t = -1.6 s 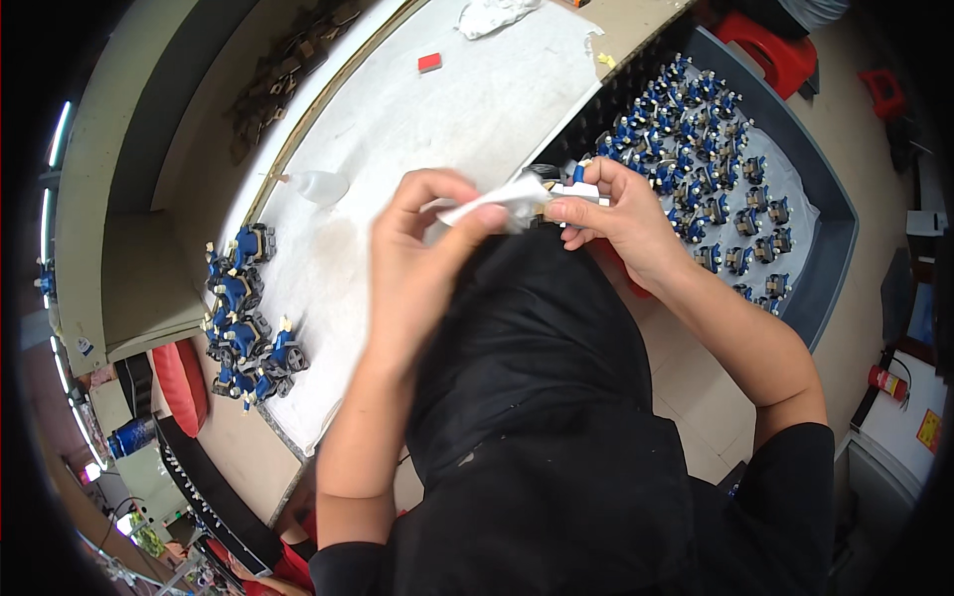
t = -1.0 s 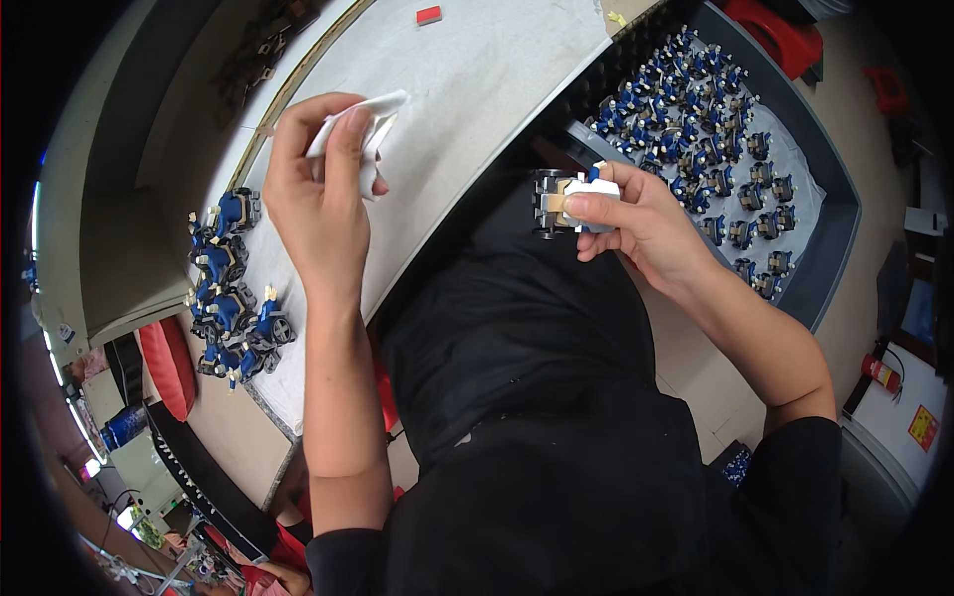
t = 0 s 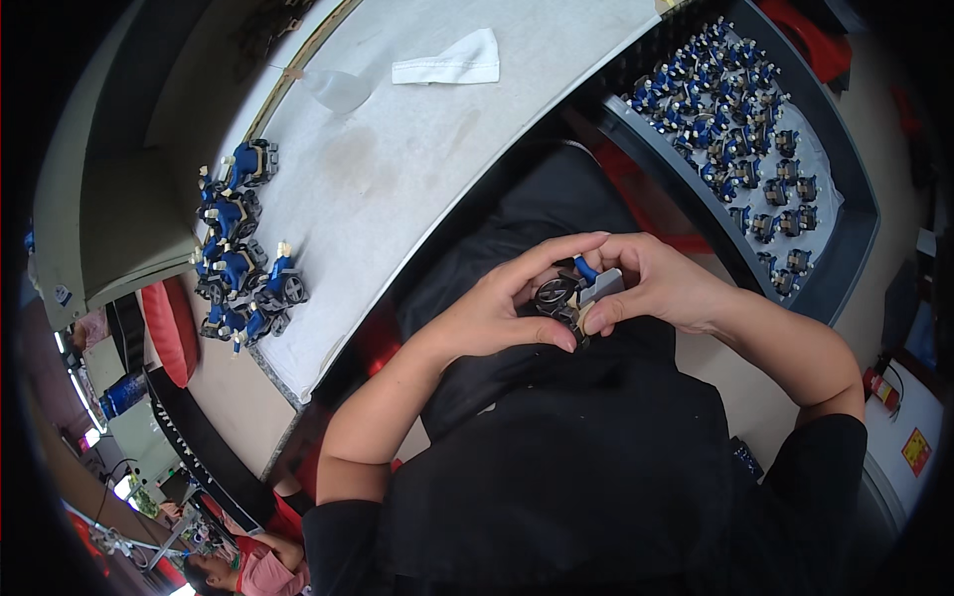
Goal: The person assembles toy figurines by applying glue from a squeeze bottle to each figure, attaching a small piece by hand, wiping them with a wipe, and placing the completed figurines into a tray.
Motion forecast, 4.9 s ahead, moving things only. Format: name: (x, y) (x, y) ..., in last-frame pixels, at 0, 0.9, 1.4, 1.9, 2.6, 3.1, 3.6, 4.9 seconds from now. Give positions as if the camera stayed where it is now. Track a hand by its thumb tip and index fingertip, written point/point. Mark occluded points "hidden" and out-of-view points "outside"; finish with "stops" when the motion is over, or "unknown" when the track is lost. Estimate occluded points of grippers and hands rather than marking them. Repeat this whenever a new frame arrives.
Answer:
blue wheelchair figurine: (578, 295) (834, 160) (793, 124) (783, 149) hidden hidden hidden hidden
left hand: (575, 354)/(596, 231) (379, 265)/(414, 289) (338, 298)/(386, 292) (319, 271)/(370, 267) (354, 273)/(402, 267) (373, 275)/(422, 268) (381, 270)/(429, 262) (313, 316)/(365, 287)
right hand: (584, 320)/(592, 295) (819, 149)/(839, 166) (784, 113)/(800, 129) (791, 163)/(802, 174) (781, 209)/(781, 220) (764, 262)/(763, 274) (797, 194)/(804, 203) (770, 240)/(784, 224)

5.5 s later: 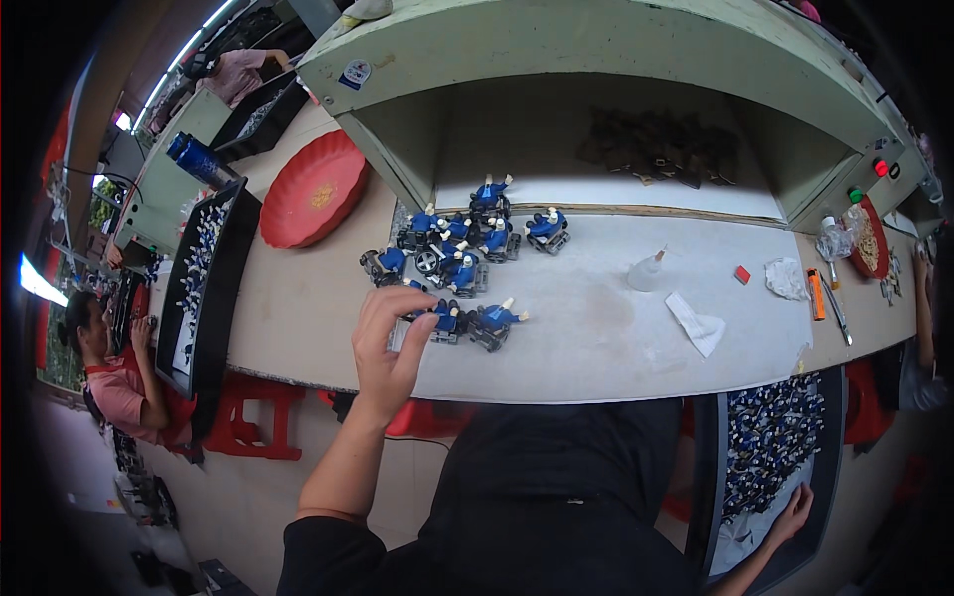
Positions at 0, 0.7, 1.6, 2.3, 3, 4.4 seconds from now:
blue wheelchair figurine: (489, 200) (494, 199) (616, 317) (608, 330) (618, 338) (610, 331)
glue squeeze bottle: (644, 274) (644, 274) (712, 312) (715, 413) (663, 407) (709, 388)
left hand: (427, 315)/(423, 299) (511, 209)/(487, 184) (617, 344)/(621, 278) (602, 359)/(606, 302) (602, 367)/(621, 334) (593, 358)/(609, 313)
right hand: (797, 491)/(801, 486) (620, 296)/(645, 257) (711, 311)/(714, 293) (703, 425)/(727, 408) (637, 417)/(675, 403) (690, 396)/(727, 386)

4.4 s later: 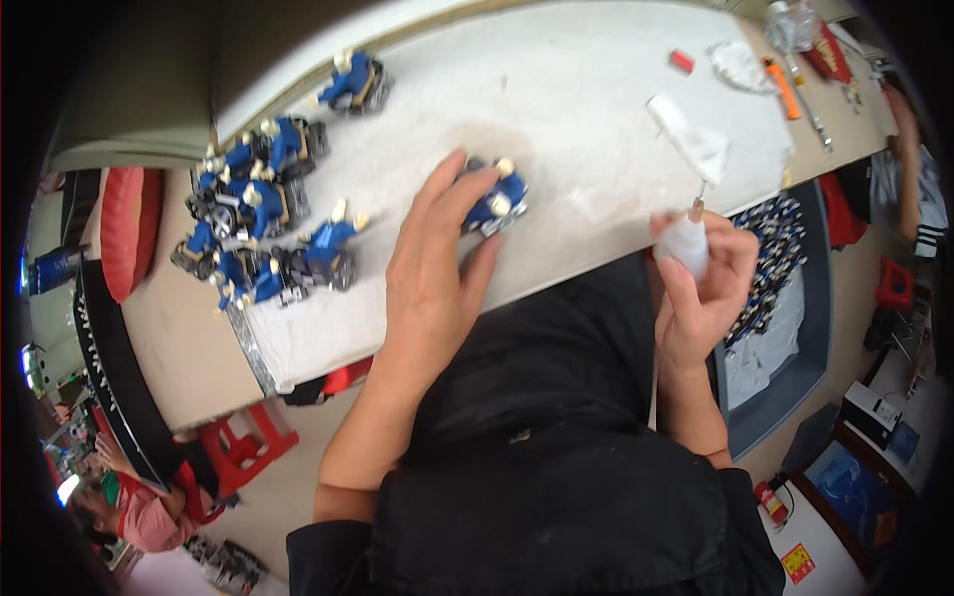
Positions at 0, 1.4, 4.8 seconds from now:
glue squeeze bottle: (684, 246) (604, 282) hidden
left hand: (490, 239)/(482, 170) (487, 242)/(506, 191) unknown
right hand: (656, 257)/(708, 233) (572, 292)/(612, 264) unknown

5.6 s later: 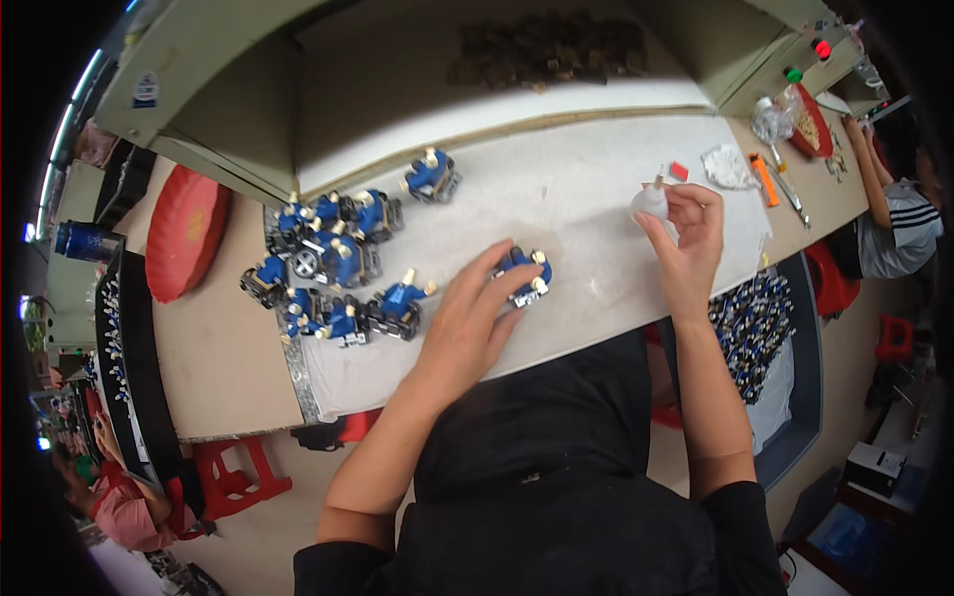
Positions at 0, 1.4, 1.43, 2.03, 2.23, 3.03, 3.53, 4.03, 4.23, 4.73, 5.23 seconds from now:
blue wheelchair figurine: (525, 276) (526, 270) (528, 269) (530, 277) (529, 274) (527, 273) (521, 273) (513, 281) (530, 290) (575, 386) (573, 422)
glue squeeze bottle: (651, 207) (647, 183) stops
small grey and tan backrest piece: hidden (554, 292) (554, 294) (538, 296) (532, 297) hidden hidden hidden hidden (582, 374) (580, 418)
left hand: (513, 311)/(527, 270) (512, 299)/(529, 256) (513, 298)/(531, 255) (516, 300)/(538, 259) (515, 296)/(538, 256) (517, 296)/(532, 255) (525, 294)/(532, 257) (522, 298)/(520, 247) (543, 317)/(525, 209) (540, 391)/(569, 329) (544, 437)/(578, 400)
right hand: (641, 221)/(677, 193) (590, 290)/(583, 279) (583, 290)/(575, 281) unknown

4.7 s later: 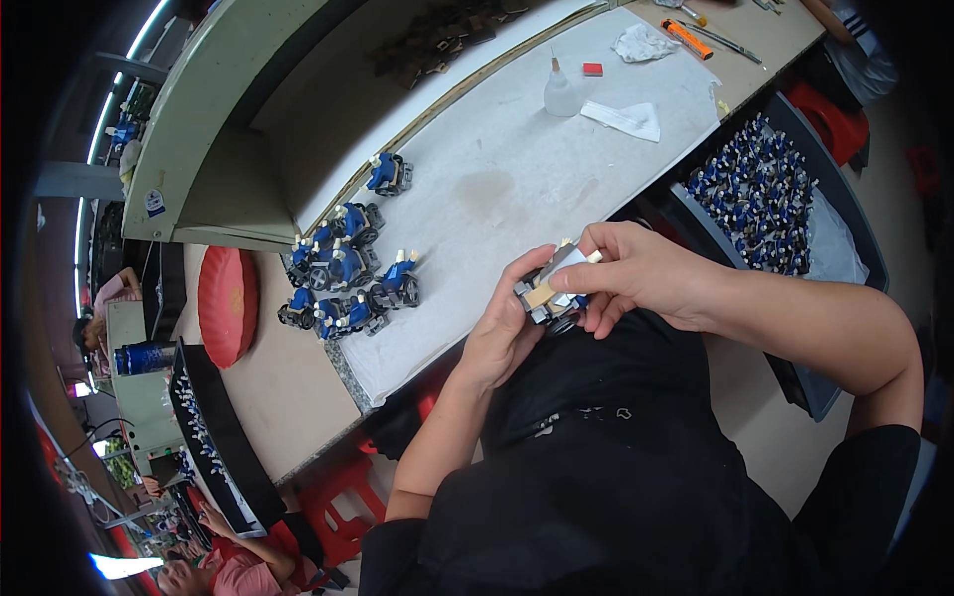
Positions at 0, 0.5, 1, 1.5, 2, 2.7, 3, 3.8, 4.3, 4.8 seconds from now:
blue wheelchair figurine: (556, 289) (577, 329) (604, 365) (609, 375) (589, 312) (532, 254) (533, 262) (593, 300) (822, 285) hidden
small grey and tan backrest piece: (558, 276) (582, 322) (616, 359) (620, 370) (598, 301) (535, 240) (542, 249) (609, 297) hidden hidden
left hand: (512, 298)/(544, 247) (549, 349)/(584, 310) (599, 404)/(617, 338) (604, 414)/(629, 351) (556, 321)/(599, 273) (545, 307)/(475, 221) (570, 305)/(499, 218) (592, 351)/(579, 251) (516, 290)/(489, 227) (371, 182)/(351, 160)
right hand: (554, 277)/(573, 277) (571, 328)/(586, 328) (604, 378)/(618, 359) (612, 387)/(624, 365) (621, 275)/(622, 279) (801, 526)/(767, 589) (775, 456)/(752, 428) (608, 320)/(603, 283) (810, 281)/(827, 283) (796, 218)/(800, 203)

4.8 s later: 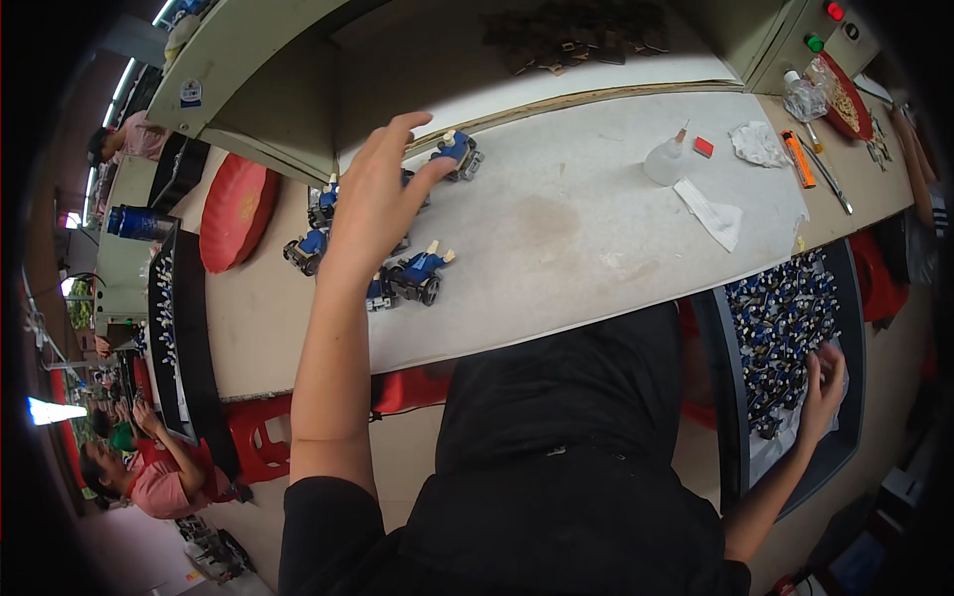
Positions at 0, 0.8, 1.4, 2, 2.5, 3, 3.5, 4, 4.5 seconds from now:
blue wheelchair figurine: (458, 155) (520, 223) (540, 234) (535, 240) stops
glue squeeze bottle: (668, 161) (685, 283) (704, 315) (630, 311) (604, 307) (601, 307) (598, 307) (601, 305) (606, 305)
left hand: (435, 156)/(423, 123) (528, 270)/(500, 194) (537, 273)/(525, 213) (533, 270)/(519, 213) stops
right hand: (808, 360)/(818, 348) (670, 294)/(688, 243) (697, 323)/(714, 297) (609, 322)/(645, 299) (581, 319)/(615, 297) stops

